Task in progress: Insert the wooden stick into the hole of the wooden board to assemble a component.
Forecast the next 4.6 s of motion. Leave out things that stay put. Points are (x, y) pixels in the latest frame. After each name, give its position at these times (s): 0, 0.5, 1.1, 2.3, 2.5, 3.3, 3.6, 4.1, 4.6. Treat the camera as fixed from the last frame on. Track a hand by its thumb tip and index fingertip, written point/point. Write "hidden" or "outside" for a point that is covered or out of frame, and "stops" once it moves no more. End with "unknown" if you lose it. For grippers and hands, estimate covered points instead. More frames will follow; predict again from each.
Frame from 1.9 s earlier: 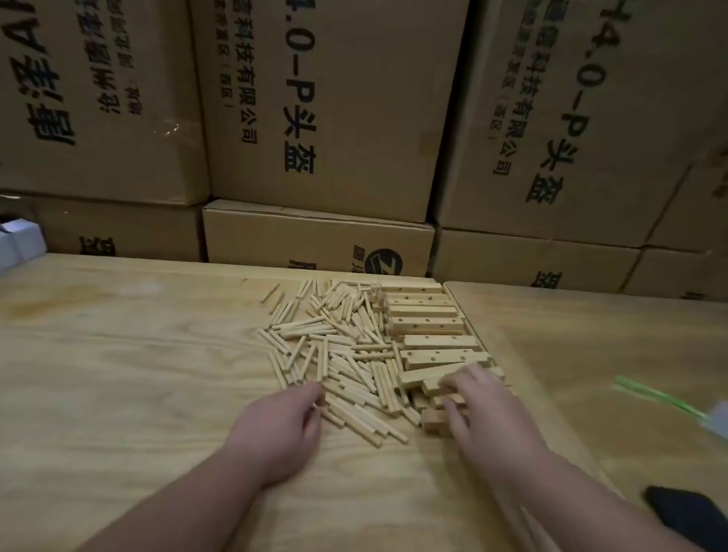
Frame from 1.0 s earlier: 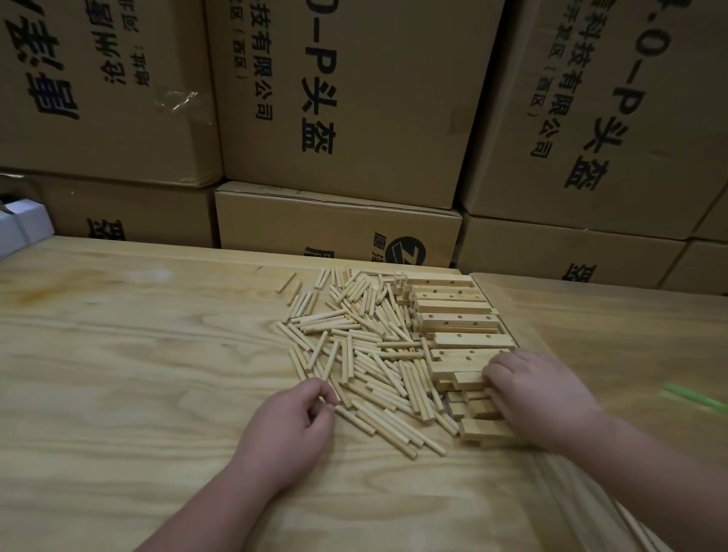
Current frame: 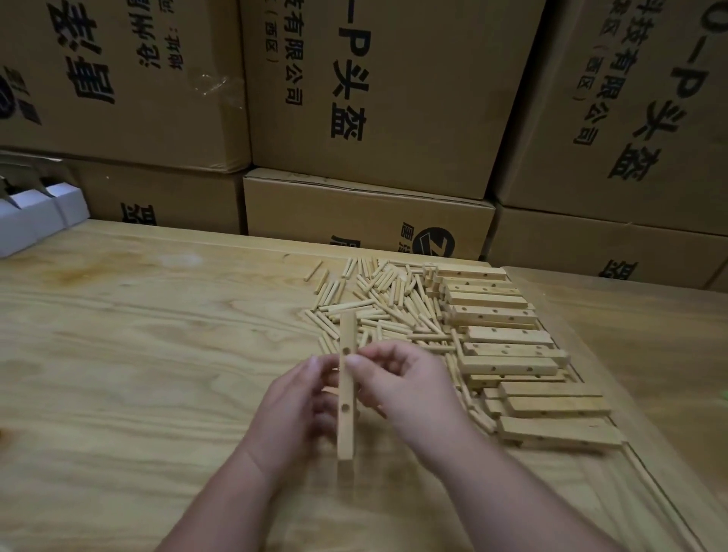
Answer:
wooden board with holes: (347, 387) (290, 354) (301, 366) (308, 385) (307, 389) (295, 367) (303, 390) (302, 397) (307, 395)
thin wooden stick: hidden hidden (349, 359) (361, 350) (366, 334) (354, 335) (347, 339) (352, 349) (361, 352)
left hand: (326, 353)/(349, 362) (284, 330)/(312, 320) (293, 330)/(315, 329) (313, 339)/(333, 341) (317, 344)/(318, 334) (296, 330)/(311, 337) (305, 344)/(325, 347) (313, 332)/(323, 351) (315, 344)/(342, 344)
right hand: (350, 359)/(354, 358) (373, 375)/(375, 378) (348, 372)/(349, 369) (357, 360)/(354, 348) (368, 353)/(354, 335) (354, 363)/(336, 348) (355, 357)/(354, 342) (358, 356)/(354, 349) (372, 344)/(365, 373)

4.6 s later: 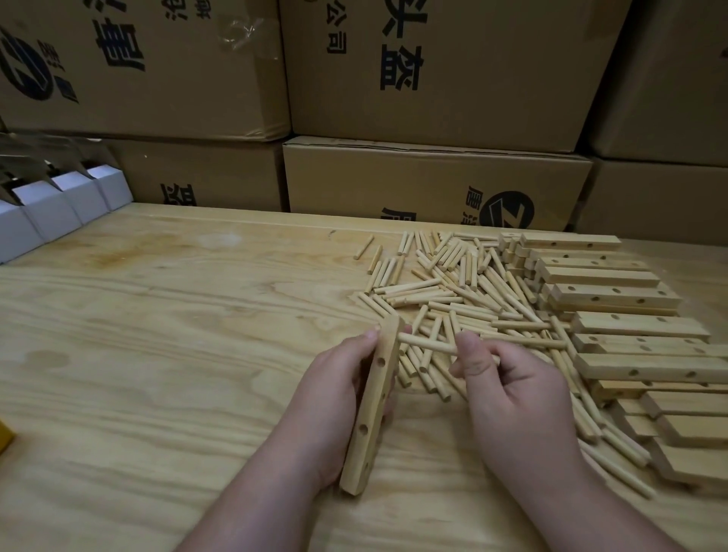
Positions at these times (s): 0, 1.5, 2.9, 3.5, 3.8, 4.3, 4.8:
wooden board with holes: (372, 405) (300, 344) (354, 350) (357, 350) (358, 346) stops
thin wooden stick: (447, 348) (307, 262) (413, 291) (417, 296) (418, 300) stops
thin wooden stick: hidden (438, 383) (406, 351) (411, 357) (411, 360) (412, 361) (414, 365)
left hand: (380, 336)/(412, 335) (276, 314)/(301, 296) (344, 310)/(361, 319) (352, 311)/(379, 326) (351, 316)/(380, 326) (351, 313)/(381, 334) (356, 315)/(384, 336)
right hand: (464, 337)/(452, 377) (435, 390)/(455, 407) (430, 367)/(417, 350) (428, 366)/(414, 354) (424, 372)/(415, 361) stops

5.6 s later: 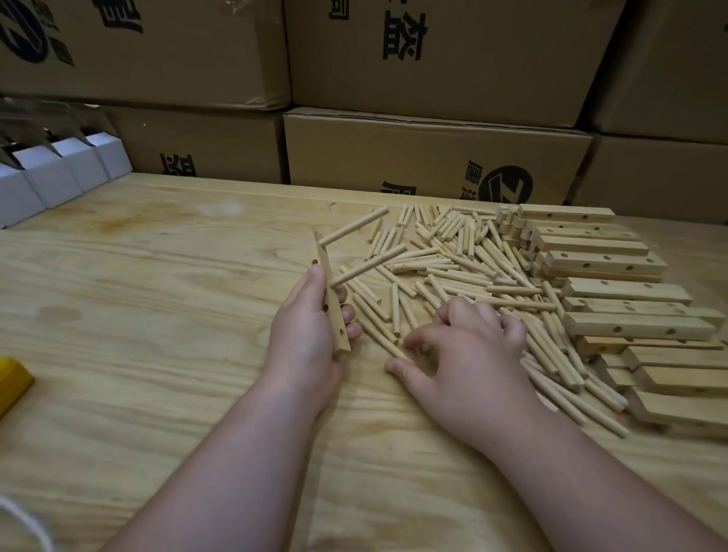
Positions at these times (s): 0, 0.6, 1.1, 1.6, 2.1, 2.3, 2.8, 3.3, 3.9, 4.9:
wooden board with holes: (331, 293) (317, 278) (327, 278) (336, 281) (333, 281) (329, 279) (336, 280) (318, 276) (340, 271) (301, 210)
thin wooden stick: (354, 226) (339, 205) (371, 218) (384, 223) (382, 224) (377, 222) (388, 225) (321, 195) (302, 208) (266, 184)
thin wooden stick: (369, 265) (356, 255) (379, 271) (386, 278) (384, 279) (381, 276) (387, 281) (358, 244) (352, 220) (294, 179)
thin wooden stick: (381, 339) (369, 326) (377, 328) (382, 331) (381, 334) (379, 333) (384, 336) (390, 292) (404, 227) (323, 176)
left hand: (322, 265)/(342, 267) (306, 253)/(334, 245) (325, 253)/(348, 242) (327, 261)/(361, 252) (327, 262)/(359, 254) (322, 260)/(354, 251) (331, 261)/(364, 252) (301, 259)/(334, 241) (346, 272)/(336, 255) (335, 278)/(336, 265)
right hand: (384, 357)/(403, 349) (405, 331)/(396, 327) (405, 328)/(398, 323) (408, 330)/(401, 325) (406, 332)/(397, 327) (403, 334)/(394, 329) (409, 338)/(400, 335) (379, 330)/(391, 312) (388, 251)/(381, 257) (328, 204)/(332, 199)

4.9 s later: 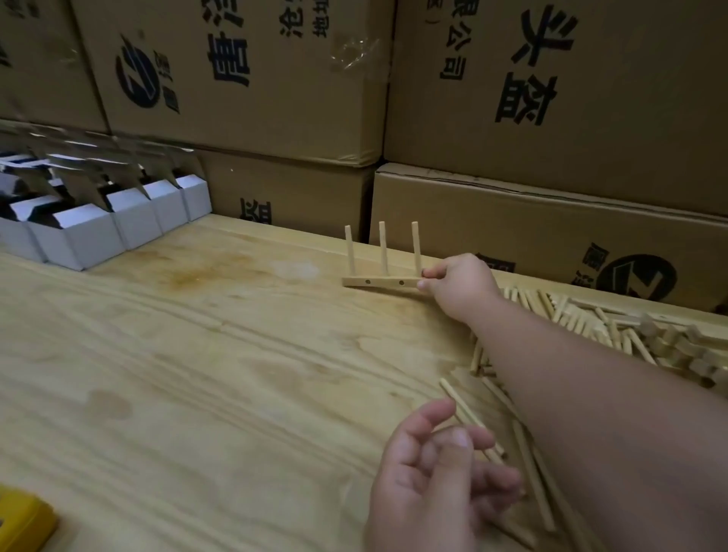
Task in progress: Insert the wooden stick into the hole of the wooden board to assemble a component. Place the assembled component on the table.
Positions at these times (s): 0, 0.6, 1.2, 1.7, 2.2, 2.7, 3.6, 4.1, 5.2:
wooden board with holes: (384, 282) (392, 276) (401, 282) stops
thin wooden stick: (350, 250) (367, 241) (373, 247) stops
thin wooden stick: (383, 248) (398, 246) (404, 251) stops
thin wooden stick: (416, 248) (428, 254) (434, 258) stops
wooden board with holes: outside outside outside outside outside outside (494, 519) outside outside
left hand: (460, 430)/(461, 409) (381, 399)/(463, 487) (507, 463)/(528, 541) (525, 478)/(547, 456) outside/(626, 535) outside (464, 440)/(515, 455) (537, 474)/(560, 467) outside/(637, 544)
right hand: (419, 281)/(422, 274) (423, 284)/(428, 287) (517, 427)/(519, 432) outside outside outside outside outside outside

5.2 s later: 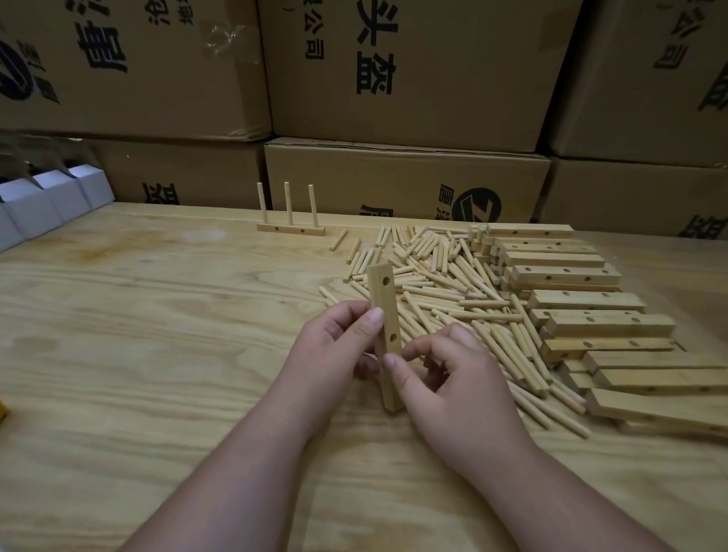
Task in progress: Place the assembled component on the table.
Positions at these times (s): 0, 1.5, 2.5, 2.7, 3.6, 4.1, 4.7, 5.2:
wooden board with holes: (387, 336) (353, 372) (332, 322) (325, 321) (326, 321) (331, 318) (349, 323) (355, 323)
thin wooden stick: hidden (418, 323) (365, 253) (357, 253) (356, 252) (363, 252) (402, 271) (414, 282)
thin wooden stick: hidden hidden hidden hidden (409, 362) (405, 327) (394, 328) (399, 334)
thin wooden stick: hidden hidden hidden hidden (425, 367) (420, 330) (409, 322) (419, 326)
left hand: (381, 315)/(391, 317) (365, 291)/(377, 347) (326, 296)/(359, 291) (318, 294)/(350, 288) (317, 292)/(352, 287) (322, 288)/(354, 283) (346, 290)/(370, 294) (355, 296)/(368, 301)
right hand: (390, 365)/(399, 363) (437, 323)/(423, 321) (416, 344)/(419, 317) (407, 372)/(403, 354) (418, 369)/(435, 375) (413, 341)/(416, 346) (422, 341)/(417, 324) (419, 343)/(416, 326)

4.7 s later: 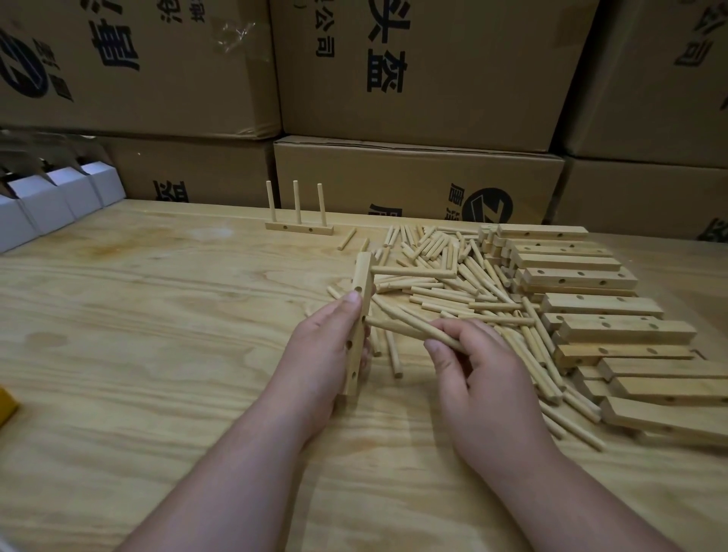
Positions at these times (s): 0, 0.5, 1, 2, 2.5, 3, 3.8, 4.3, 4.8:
wooden board with holes: (357, 324) (364, 324) (361, 320) (338, 310) (341, 310) (339, 308) (354, 310) (355, 300) (298, 239)
thin wooden stick: (413, 272) (424, 284) (423, 281) (385, 255) (393, 257) (391, 255) (395, 245) (340, 226) (272, 186)
thin wooden stick: (404, 330) (408, 337) (408, 334) (386, 306) (390, 313) (389, 312) (403, 299) (384, 257) (313, 204)
thin wooden stick: (419, 324) (429, 329) (433, 305) (389, 366) (388, 367) (386, 367) (413, 355) (430, 289) (351, 217)
left hand: (355, 291)/(380, 296) (364, 297)/(377, 302) (357, 294)/(378, 308) (331, 278)/(361, 278) (334, 278)/(364, 286) (344, 285)/(364, 281) (352, 298)/(368, 277) (356, 294)/(355, 276) (288, 294)/(273, 277)
right hand: (432, 344)/(427, 326) (429, 346)/(426, 329) (448, 331)/(420, 340) (396, 375)/(389, 363) (393, 374)/(390, 369) (397, 368)/(387, 365) (418, 343)/(420, 320) (402, 348)/(407, 341) (337, 255)/(340, 257)

